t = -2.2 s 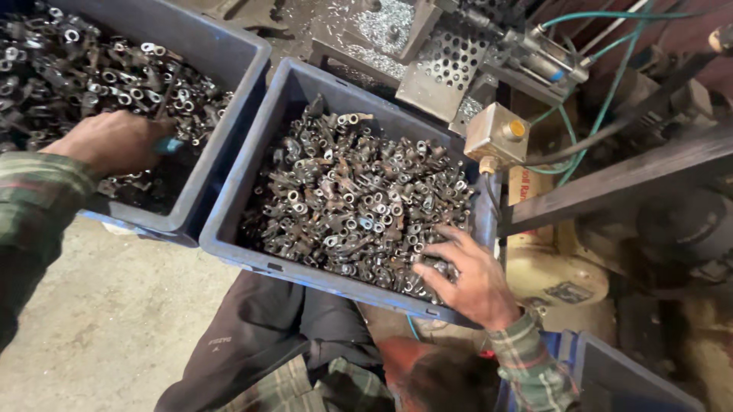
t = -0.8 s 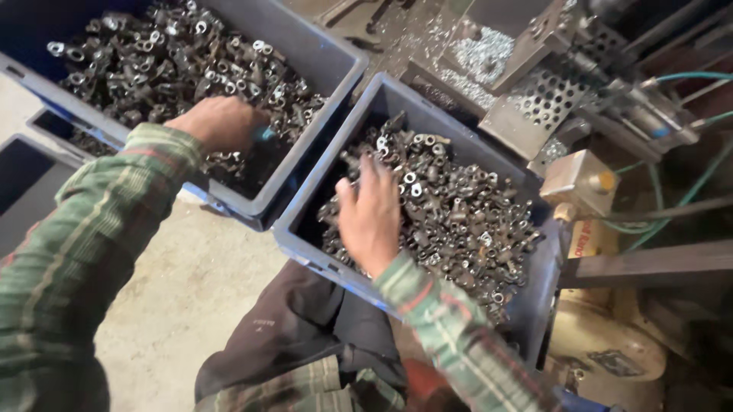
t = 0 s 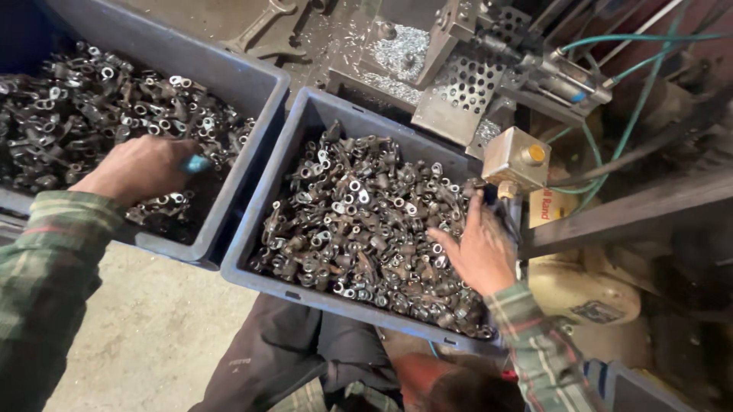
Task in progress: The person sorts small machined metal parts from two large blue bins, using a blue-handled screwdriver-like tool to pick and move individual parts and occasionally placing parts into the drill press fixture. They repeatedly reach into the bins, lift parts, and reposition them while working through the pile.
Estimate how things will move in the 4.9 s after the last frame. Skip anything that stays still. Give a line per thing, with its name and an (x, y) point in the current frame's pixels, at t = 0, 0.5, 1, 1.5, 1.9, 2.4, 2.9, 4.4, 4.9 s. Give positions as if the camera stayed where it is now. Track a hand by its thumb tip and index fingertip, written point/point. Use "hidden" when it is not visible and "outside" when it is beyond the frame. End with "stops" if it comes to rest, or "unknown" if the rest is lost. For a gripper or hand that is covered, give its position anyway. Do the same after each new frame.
blue-handled screwdriver-like tool: (197, 162) (206, 96) (349, 128) (474, 27) (480, 17) (196, 109) (183, 181) (160, 160) (146, 161)
small metal lever part: hidden (269, 81) (396, 137) (429, 146) (456, 126) (454, 108) (485, 43) (485, 22) (485, 22)
left hand: (189, 170)/(187, 159) (256, 107)/(243, 89) (374, 134)/(362, 69) (472, 51)/(443, 47) (476, 45)/(452, 59) (219, 116)/(212, 101) (176, 179)/(188, 173) (148, 166)/(149, 153) (131, 162)/(135, 153)
right hand: (430, 228)/(481, 185) (371, 180)/(369, 156) (407, 143)/(394, 136) (430, 137)/(408, 139) (453, 135)/(438, 124) (455, 132)/(451, 109) (492, 49)/(497, 41) (513, 123)/(526, 116) (484, 144)/(506, 147)

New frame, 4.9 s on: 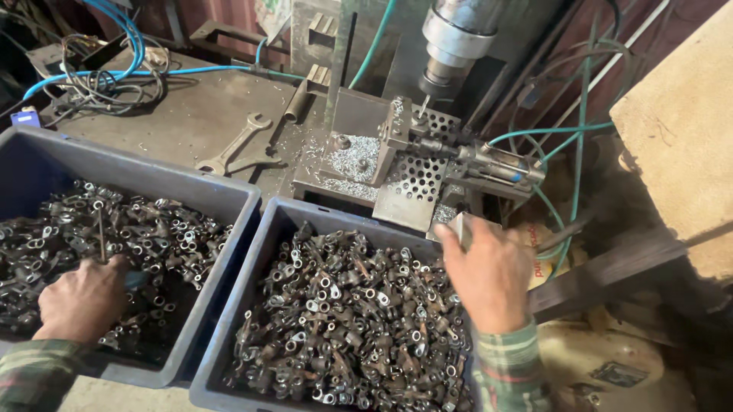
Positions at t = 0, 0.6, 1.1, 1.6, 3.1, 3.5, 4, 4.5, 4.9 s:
blue-handled screwdriver-like tool: (131, 278) (100, 248) (310, 228) (313, 233) (395, 135) (438, 131) (426, 123) stops
small metal lever part: hidden hidden (352, 232) (383, 229) (365, 239) (369, 235) (385, 229) (443, 183) (451, 152)
left hand: (115, 282)/(120, 271) (127, 250)/(106, 252) (348, 234)/(336, 227) (343, 232)/(333, 206) (403, 143)/(379, 144) (421, 139)/(413, 129) (415, 134)/(409, 124) stops
right hand: (438, 230)/(461, 229) (328, 287)/(339, 271) (335, 276)/(364, 223) (383, 243)/(389, 217) (361, 254)/(365, 234) (366, 249)/(366, 226) (379, 242)/(382, 221) (441, 189)/(441, 177) (447, 159)/(455, 150)

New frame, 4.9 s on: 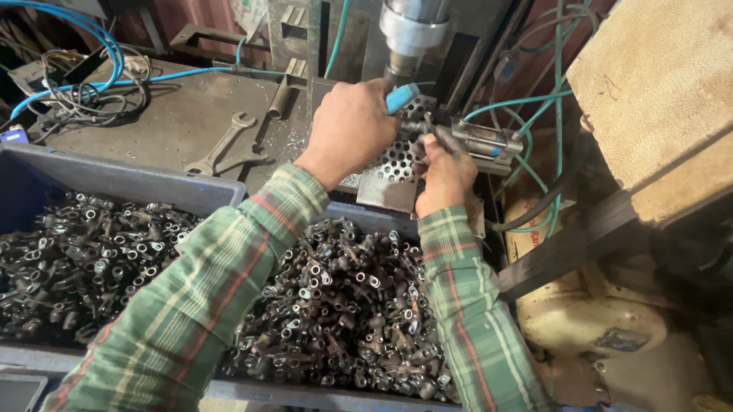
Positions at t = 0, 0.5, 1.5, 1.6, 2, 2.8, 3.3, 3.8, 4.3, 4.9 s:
blue-handled screwdriver-like tool: (400, 98) (253, 171) (159, 307) (159, 306) (158, 313) (147, 260) (274, 240) (280, 197) (387, 105) (402, 87)
small metal lever part: (428, 129) (403, 124) (392, 108) stops
small metal lever part: hidden hidden hidden hidden hidden (186, 262) (322, 231) (337, 231) (325, 241) (345, 222)
left hand: (390, 116)/(386, 104) (275, 179)/(265, 163) (151, 322)/(163, 302) (151, 319)/(166, 299) (147, 339)/(162, 314) (189, 272)/(174, 270) (307, 246)/(301, 217) (311, 201)/(302, 184) (378, 120)/(365, 113) (383, 102)/(380, 97)
right hand: (428, 138)/(435, 129) (409, 130)/(414, 122) (432, 204)/(468, 196) (413, 211)/(443, 209) (300, 301)/(314, 285) (289, 302)/(290, 282) (326, 254)/(323, 224) (334, 249)/(334, 231) (324, 257)/(323, 235) (349, 237)/(351, 223)

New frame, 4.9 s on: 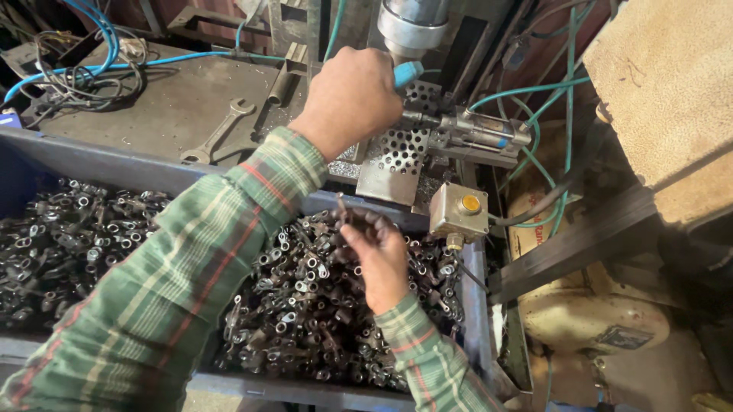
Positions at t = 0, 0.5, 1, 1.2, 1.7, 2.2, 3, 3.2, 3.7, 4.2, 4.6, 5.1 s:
blue-handled screwdriver-like tool: (405, 74) (409, 74) (412, 73) (411, 72) (400, 72) (204, 187) (149, 265) (159, 274) (173, 291) (166, 292) (155, 231) (284, 200)
small metal lever part: (342, 215) (405, 165) (435, 117) (436, 114) (433, 115) (402, 110) (393, 98) stops
small metal lever part: hidden hidden hidden hidden hidden hidden hidden hidden hidden hidden (228, 244) (333, 221)
left hand: (385, 90)/(381, 85) (388, 89)/(385, 87) (391, 91)/(387, 88) (390, 90)/(389, 86) (391, 96)/(384, 88) (236, 200)/(236, 199) (161, 270)/(164, 250) (150, 284)/(158, 262) (163, 303)/(168, 303) (159, 299)/(164, 288) (200, 244)/(197, 226) (321, 212)/(314, 204)
right hand: (348, 230)/(350, 216) (420, 169)/(415, 158) (442, 126)/(445, 119) (442, 122)/(446, 112) (443, 117)/(442, 114) (410, 105)/(415, 101) (437, 211)/(464, 204) (346, 247)/(367, 234) (275, 318)/(287, 310) (274, 309)/(283, 304) (282, 289)/(278, 252) (338, 242)/(348, 202)

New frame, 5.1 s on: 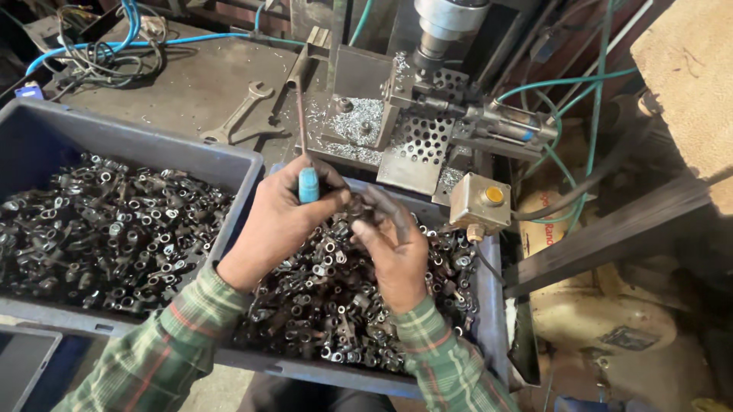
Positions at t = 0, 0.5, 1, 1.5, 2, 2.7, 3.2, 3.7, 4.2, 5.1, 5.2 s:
blue-handled screwdriver-like tool: (308, 183) (344, 146) (417, 75) (438, 64) (433, 66) (433, 68) (430, 66) (288, 187) (139, 238) (121, 253) (139, 246)
small metal lever part: (355, 206) (381, 193) (379, 197) (398, 187) (445, 146) (455, 104) (454, 105) (425, 100) (425, 97) (423, 85) (423, 85)
left hand: (344, 197)/(338, 188) (353, 168)/(341, 127) (409, 93)/(392, 94) (419, 80)/(410, 83) (415, 82)/(408, 86) (418, 82)/(410, 84) (419, 84)/(405, 90) (305, 214)/(313, 207) (172, 248)/(177, 244) (157, 253)/(153, 235) (164, 252)/(157, 233)
right hand: (358, 228)/(370, 189) (384, 210)/(384, 191) (383, 211)/(383, 195) (404, 205)/(400, 192) (451, 161)/(447, 149) (453, 115)/(455, 106) (454, 115)/(458, 106) (429, 103)/(433, 95) (430, 105)/(434, 100) (380, 228)/(400, 226) (320, 266)/(344, 266)

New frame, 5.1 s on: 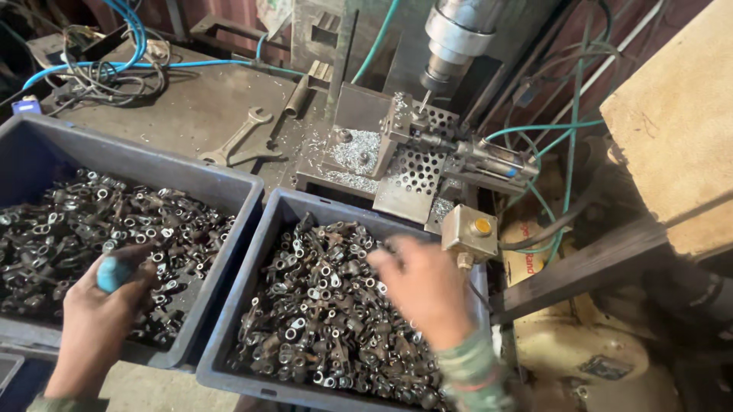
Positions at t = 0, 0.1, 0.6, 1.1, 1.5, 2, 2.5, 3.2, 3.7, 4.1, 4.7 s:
blue-handled screwdriver-like tool: (112, 272) (130, 266) (141, 269) (152, 273) (160, 275) (293, 243) (315, 218) (426, 129) (421, 118) stops
small metal lever part: hidden hidden hidden hidden hidden (329, 239) (343, 236) (345, 235) (361, 229) (363, 224) (406, 210)
left hand: (150, 274)/(147, 254) (156, 272)/(149, 252) (181, 299)/(180, 303) (177, 297)/(175, 299) (167, 284)/(154, 283) (323, 249)/(318, 230) (338, 219)/(333, 190) (406, 139)/(403, 130) (403, 127)/(398, 122) stops
right hand: (375, 255)/(394, 253) (316, 290)/(339, 290) (288, 319)/(298, 310) (286, 320)/(296, 310) (281, 310)/(289, 298) (339, 254)/(329, 232) (346, 251)/(347, 234) (347, 250)/(348, 233) (361, 243)/(364, 226) (367, 240)/(369, 226) (406, 224)/(408, 212)

